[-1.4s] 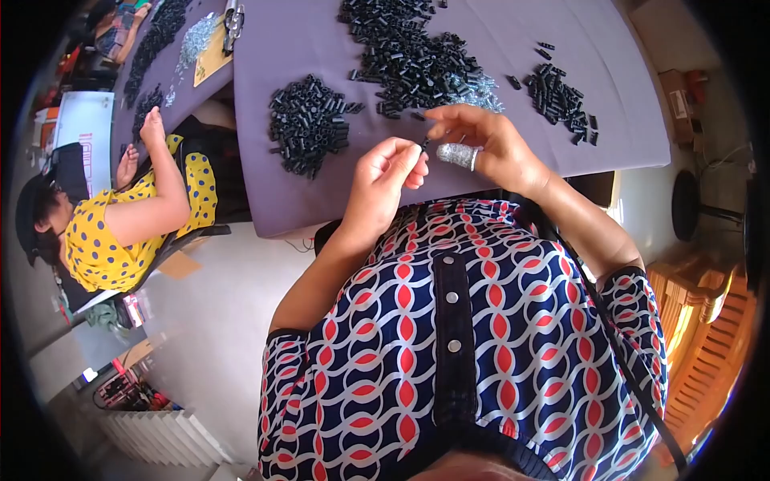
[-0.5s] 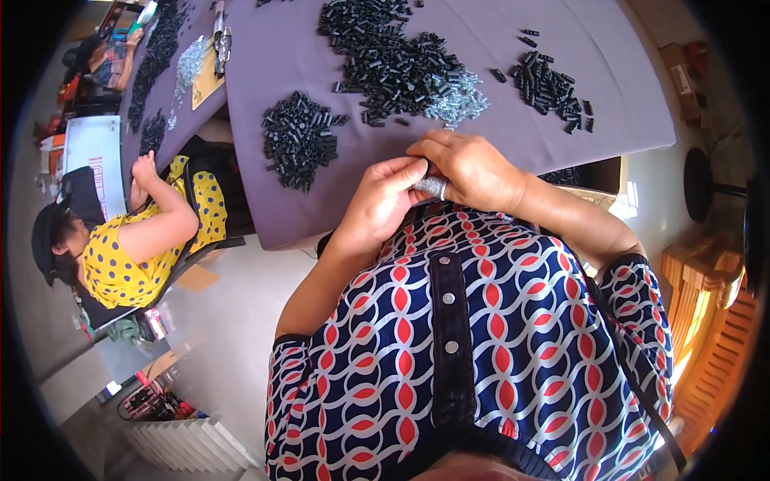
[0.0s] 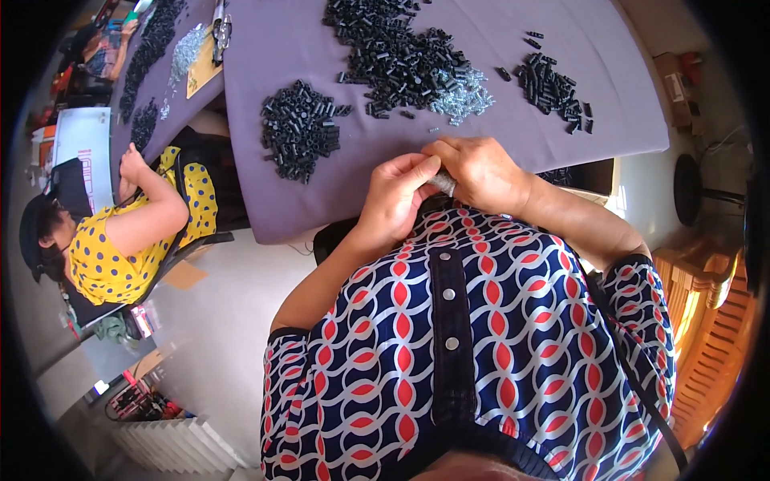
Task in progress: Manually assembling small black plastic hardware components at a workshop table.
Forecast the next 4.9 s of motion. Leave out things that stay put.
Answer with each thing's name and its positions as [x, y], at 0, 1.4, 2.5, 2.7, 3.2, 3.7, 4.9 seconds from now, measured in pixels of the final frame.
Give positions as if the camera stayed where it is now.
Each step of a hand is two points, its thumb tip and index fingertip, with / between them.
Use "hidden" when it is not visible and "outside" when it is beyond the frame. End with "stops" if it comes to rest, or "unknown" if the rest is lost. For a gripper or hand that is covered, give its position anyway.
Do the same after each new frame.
small black plastic sleeve: hidden hidden [354, 123] [406, 143] [441, 174] [381, 161] [426, 145]
left hand: [427, 159]/[438, 161] [401, 156]/[403, 148] [354, 130]/[348, 123] [402, 149]/[403, 139] [436, 180]/[441, 174] [370, 163]/[378, 158] [415, 143]/[424, 140]
right hand: [442, 179]/[429, 155] [449, 138]/[438, 126] [446, 140]/[445, 136] [434, 149]/[427, 140] [450, 184]/[444, 171] [416, 143]/[399, 131] [442, 136]/[435, 130]

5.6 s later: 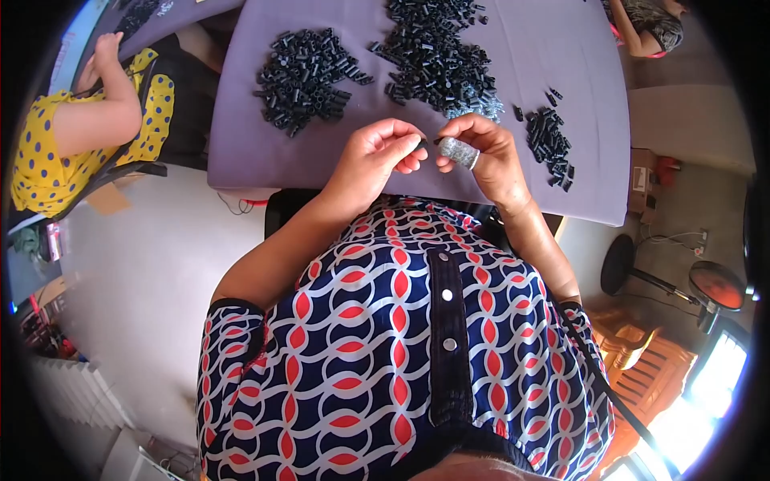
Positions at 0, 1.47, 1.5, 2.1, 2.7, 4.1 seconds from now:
right hand: [447, 148]/[442, 134] [452, 167]/[454, 157] [451, 168]/[453, 159] [444, 172]/[442, 159] [451, 173]/[446, 161] [436, 177]/[427, 139]

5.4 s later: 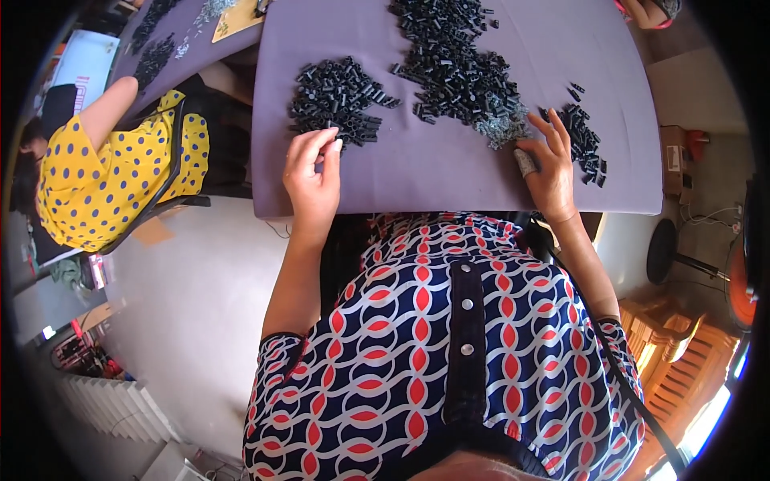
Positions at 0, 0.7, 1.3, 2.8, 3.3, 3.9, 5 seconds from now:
small black plastic sleeve: hidden [386, 99] [431, 154] [469, 187] [468, 173] [467, 170] [464, 189]
left hand: [336, 144]/[336, 130] [383, 104]/[383, 95] [428, 161]/[426, 152] [462, 188]/[467, 181] [461, 176]/[470, 168] [458, 163]/[462, 160] [461, 191]/[462, 183]
right hand: [527, 158]/[523, 143] [527, 180]/[515, 151] [528, 156]/[527, 148] [482, 187]/[473, 169] [489, 183]/[482, 164] [488, 179]/[482, 160] [474, 192]/[461, 161]

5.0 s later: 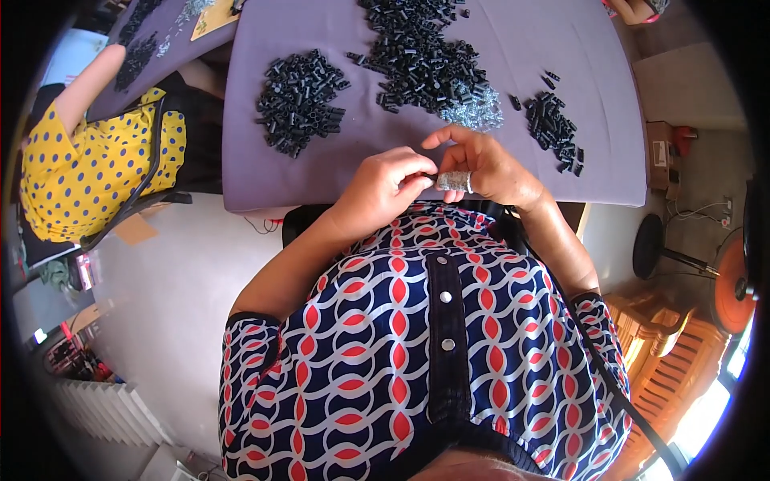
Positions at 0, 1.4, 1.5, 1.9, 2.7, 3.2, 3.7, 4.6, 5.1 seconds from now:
small black plastic sleeve: [431, 177] [388, 143] [389, 144] [389, 146] [389, 141] [390, 143] [392, 145] [451, 154] [451, 164]
left hand: [426, 179]/[429, 171] [384, 151]/[388, 141] [385, 153]/[388, 143] [384, 154]/[389, 145] [386, 149]/[389, 140] [386, 151]/[389, 140] [389, 152]/[393, 141] [446, 163]/[449, 155] [446, 172]/[448, 163]
right hand: [441, 180]/[427, 149] [396, 111]/[383, 87] [381, 86]/[366, 64] [371, 83]/[363, 71] [455, 143]/[443, 124] [438, 163]/[416, 142] [431, 151]/[416, 135] [470, 160]/[464, 146] [466, 171]/[464, 158]

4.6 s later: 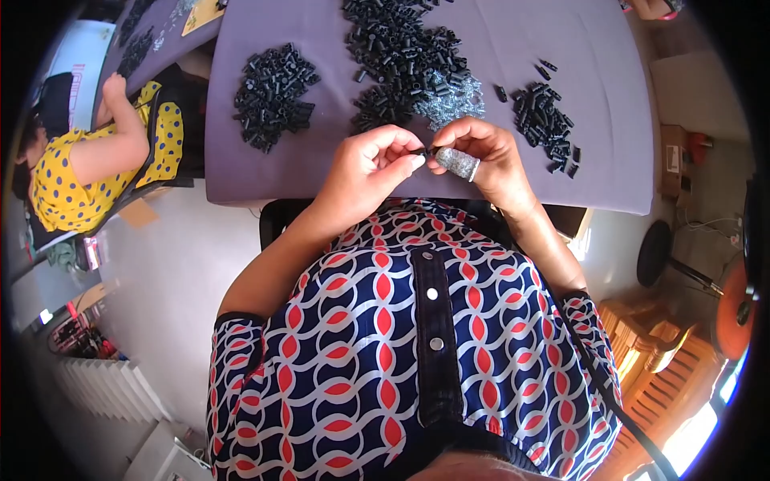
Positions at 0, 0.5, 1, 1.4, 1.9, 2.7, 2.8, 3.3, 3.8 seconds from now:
small black plastic sleeve: [421, 152] [420, 162] [420, 154] [424, 142] [440, 170] hidden hidden hidden hidden
left hand: [416, 161]/[420, 151] [415, 170]/[419, 160] [408, 160]/[416, 161] [417, 148]/[420, 146] [429, 163]/[441, 166] [260, 151]/[256, 143] [272, 150]/[267, 143] [274, 151]/[270, 146] [278, 159]/[275, 153]
right hand: [441, 158]/[436, 143] [435, 171]/[433, 156] [431, 168]/[420, 127] [424, 166]/[415, 116] [424, 181]/[428, 151] [531, 127]/[542, 92] [528, 130]/[538, 97] [454, 155]/[446, 135] [449, 162]/[441, 136]

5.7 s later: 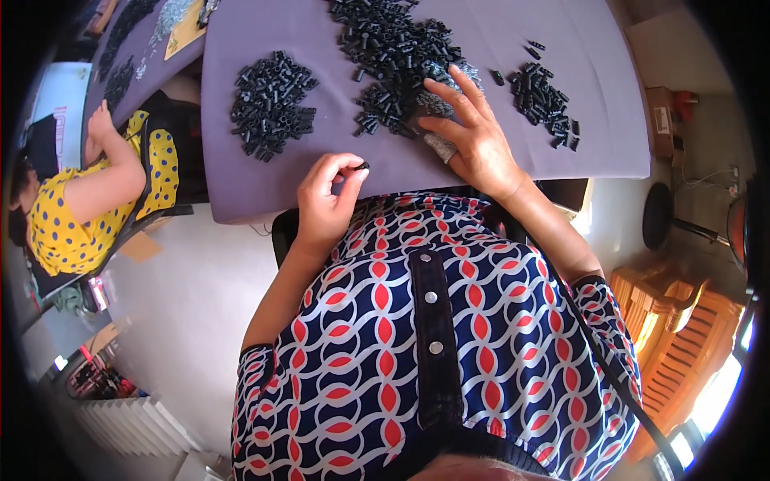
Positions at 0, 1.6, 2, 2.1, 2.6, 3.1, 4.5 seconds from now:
small black plastic sleeve: [363, 166] [403, 192] [357, 163] [356, 163] [385, 160] [400, 167] [418, 158]
left hand: [362, 171]/[356, 160] [399, 195]/[409, 187] [350, 168]/[358, 160] [350, 167]/[356, 159] [379, 166]/[383, 157] [397, 174]/[398, 163] [410, 162]/[430, 164]
right hand: [445, 141]/[425, 121] [422, 190]/[410, 181] [378, 137]/[367, 126] [376, 136]/[367, 124] [402, 163]/[393, 151] [418, 173]/[407, 163] [410, 180]/[405, 143]

